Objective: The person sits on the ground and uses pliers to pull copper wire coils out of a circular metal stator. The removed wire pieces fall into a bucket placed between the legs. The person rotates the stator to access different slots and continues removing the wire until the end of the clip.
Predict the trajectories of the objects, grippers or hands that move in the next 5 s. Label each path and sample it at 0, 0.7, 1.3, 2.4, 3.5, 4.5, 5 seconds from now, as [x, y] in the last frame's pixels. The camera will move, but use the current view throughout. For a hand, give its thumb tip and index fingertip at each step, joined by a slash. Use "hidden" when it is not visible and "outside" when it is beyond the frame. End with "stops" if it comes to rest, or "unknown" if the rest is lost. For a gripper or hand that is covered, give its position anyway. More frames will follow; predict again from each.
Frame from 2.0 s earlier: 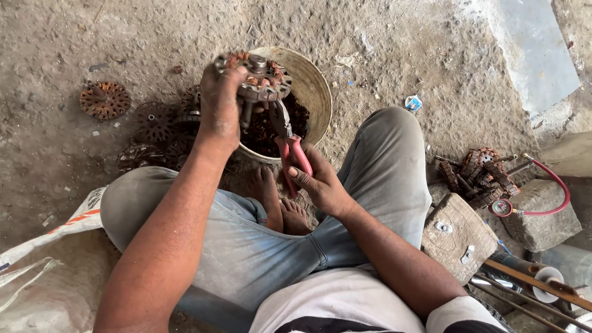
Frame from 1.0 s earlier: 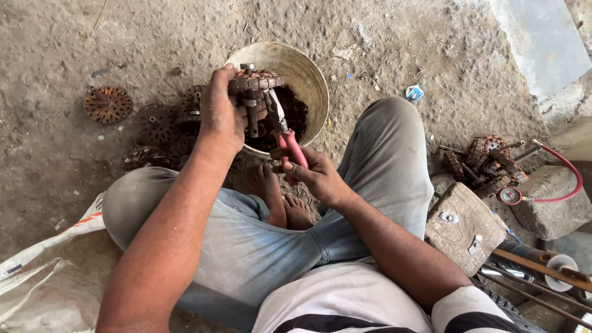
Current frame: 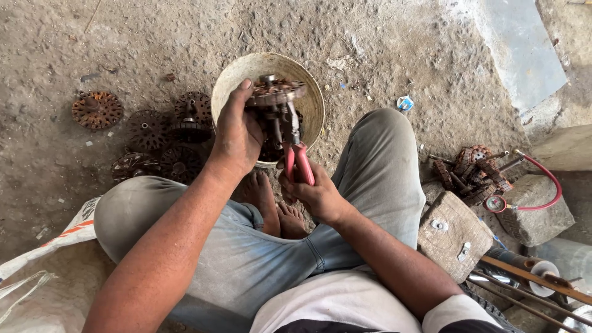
circular metal stator with copper coils: [273, 95] [262, 105] [251, 97] [216, 84] [238, 89] [220, 81] [243, 88]
red-handled pliers: [296, 150] [294, 162] [295, 162] [276, 151] [295, 130] [259, 144] [281, 146]
left hand: [243, 86]/[265, 87] [208, 83]/[264, 71] [246, 92]/[256, 88] [177, 70]/[213, 85] [203, 63]/[228, 77] [181, 85]/[215, 62] [226, 87]/[236, 75]
right hand: [288, 188]/[281, 165] [286, 201]/[281, 173] [288, 182]/[291, 177] [287, 186]/[272, 168] [300, 147]/[311, 150] [280, 204]/[238, 168] [270, 180]/[259, 177]

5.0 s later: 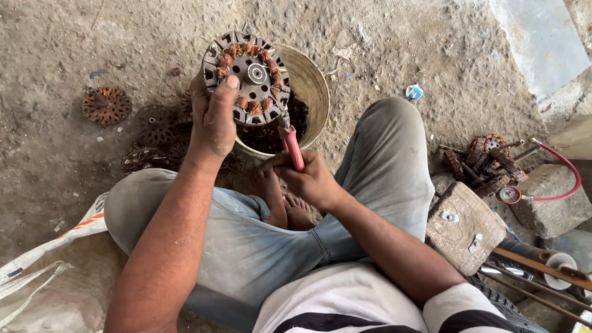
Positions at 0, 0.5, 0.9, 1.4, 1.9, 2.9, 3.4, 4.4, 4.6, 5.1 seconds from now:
circular metal stator with copper coils: [247, 79] [240, 91] [228, 73] [210, 72] [233, 78] [234, 84] [220, 85] [242, 85] [231, 94] [174, 64]
red-handled pliers: [289, 137] [302, 116] [295, 122] [291, 127] [273, 134] [286, 130] [280, 132] [281, 131] [280, 132] [275, 141]
left hand: [230, 79]/[240, 66] [221, 70]/[234, 77] [188, 55]/[218, 59] [168, 56]/[221, 72] [194, 66]/[230, 78] [248, 80]/[244, 86] [182, 54]/[214, 76] [275, 90]/[242, 93] [243, 79]/[237, 95] [138, 71]/[162, 54]
right hand: [279, 172]/[268, 169] [299, 152]/[293, 144] [297, 163]/[283, 145] [294, 159]/[281, 140] [290, 179]/[263, 154] [293, 142]/[306, 140] [283, 157]/[280, 154] [282, 148]/[281, 126] [287, 150]/[281, 128] [301, 199]/[263, 162]

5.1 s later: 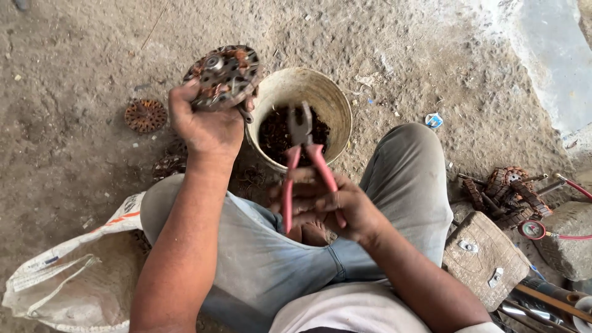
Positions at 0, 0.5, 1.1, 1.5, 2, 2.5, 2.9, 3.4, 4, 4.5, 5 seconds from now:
circular metal stator with copper coils: [223, 79] [251, 91] [280, 98] [248, 94] [242, 88] [246, 92] [263, 95] [276, 96] [266, 100] [271, 99] [255, 98]
red-handled pliers: [304, 154] [291, 146] [309, 149] [320, 135] [303, 147] [288, 152] [293, 149] [303, 149] [310, 159] [318, 146] [308, 138]
left hand: [193, 82]/[213, 69] [212, 99]/[233, 85] [279, 109]/[275, 94] [223, 75]/[237, 74] [207, 74]/[242, 91] [213, 79]/[250, 92] [230, 85]/[262, 86] [244, 90]/[277, 88] [226, 91]/[267, 90] [296, 101]/[273, 89] [241, 72]/[253, 87]
right hand: [325, 210]/[292, 172] [325, 202]/[280, 161] [303, 174]/[298, 168] [314, 171]/[309, 161] [317, 184]/[291, 158] [314, 203]/[282, 161] [316, 198]/[284, 164] [309, 201]/[291, 169] [305, 189]/[300, 169] [324, 165]/[325, 145] [321, 162]/[322, 140]

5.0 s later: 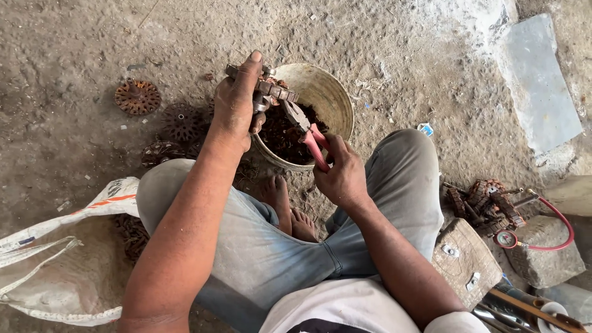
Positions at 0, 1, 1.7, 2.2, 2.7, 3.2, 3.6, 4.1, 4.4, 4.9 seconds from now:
circular metal stator with copper coils: [264, 89] [273, 86] [271, 92] [279, 101] [282, 98] [241, 80] [254, 82] [276, 89] [286, 95] [279, 98]
red-handled pliers: [310, 134] [306, 160] [313, 147] [309, 159] [277, 201] [308, 148] [299, 154] [304, 147] [309, 152] [308, 159]
left hand: [254, 60]/[261, 77] [233, 70]/[281, 74] [244, 64]/[265, 83] [263, 73]/[276, 94] [249, 80]/[295, 85] [202, 72]/[252, 77] [214, 69]/[269, 76] [242, 77]/[279, 81] [250, 81]/[288, 83] [239, 80]/[285, 85]
right hand: [320, 159]/[324, 138] [325, 215]/[283, 197] [316, 177]/[308, 158] [309, 180]/[301, 169] [297, 233]/[287, 229] [316, 188]/[290, 162] [316, 207]/[283, 172] [308, 195]/[293, 168] [311, 195]/[299, 172] [304, 197]/[293, 178]

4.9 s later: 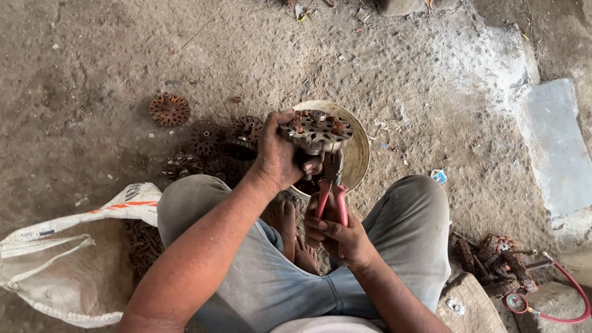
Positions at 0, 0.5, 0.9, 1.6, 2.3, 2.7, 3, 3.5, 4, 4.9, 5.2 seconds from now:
circular metal stator with copper coils: [315, 130] [322, 136] [323, 131] [311, 129] [292, 113] [290, 111] [295, 113] [300, 127] [315, 152] [297, 112] [298, 113]
red-handled pliers: [331, 190] [341, 202] [338, 194] [342, 170] [331, 177] [330, 193] [327, 194] [327, 195] [327, 191] [331, 177] [328, 178]
left hand: [283, 110]/[321, 120] [291, 123]/[319, 124] [299, 121]/[318, 120] [308, 100]/[300, 115] [268, 94]/[281, 94] [260, 100]/[279, 95] [264, 105]/[285, 97] [276, 120]/[291, 112] [321, 145]/[320, 134] [268, 93]/[306, 115] [269, 94]/[307, 116]
right hand: [323, 226]/[313, 205] [321, 231]/[323, 212] [322, 223]/[322, 207] [340, 179]/[355, 169] [323, 199]/[317, 194] [355, 240]/[318, 220] [358, 253]/[306, 214] [359, 250]/[303, 214] [313, 218]/[310, 215] [343, 225]/[315, 182] [342, 216]/[314, 181]

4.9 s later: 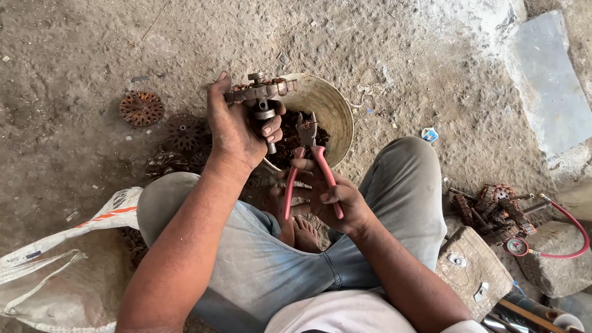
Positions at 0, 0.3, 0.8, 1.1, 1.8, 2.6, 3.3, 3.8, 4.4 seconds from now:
circular metal stator with copper coils: [260, 93] [261, 93] [261, 93] [264, 94] [279, 99] [270, 103] [262, 96] [265, 100] [262, 101]
red-handled pliers: [309, 154] [306, 156] [307, 157] [298, 163] [304, 156] [309, 148] [296, 163] [304, 168] [307, 146]
left hand: [223, 77]/[270, 93] [225, 78]/[272, 94] [227, 79]/[264, 93] [231, 81]/[267, 91] [250, 93]/[276, 94] [282, 93]/[265, 108] [237, 77]/[260, 88] [245, 81]/[261, 94] [238, 70]/[260, 87]
right hand: [327, 202]/[294, 162] [326, 192]/[293, 162] [325, 191]/[294, 163] [314, 215]/[286, 167] [310, 203]/[297, 168] [310, 160]/[323, 150] [312, 194]/[296, 182] [326, 202]/[302, 180] [307, 161]/[316, 163]

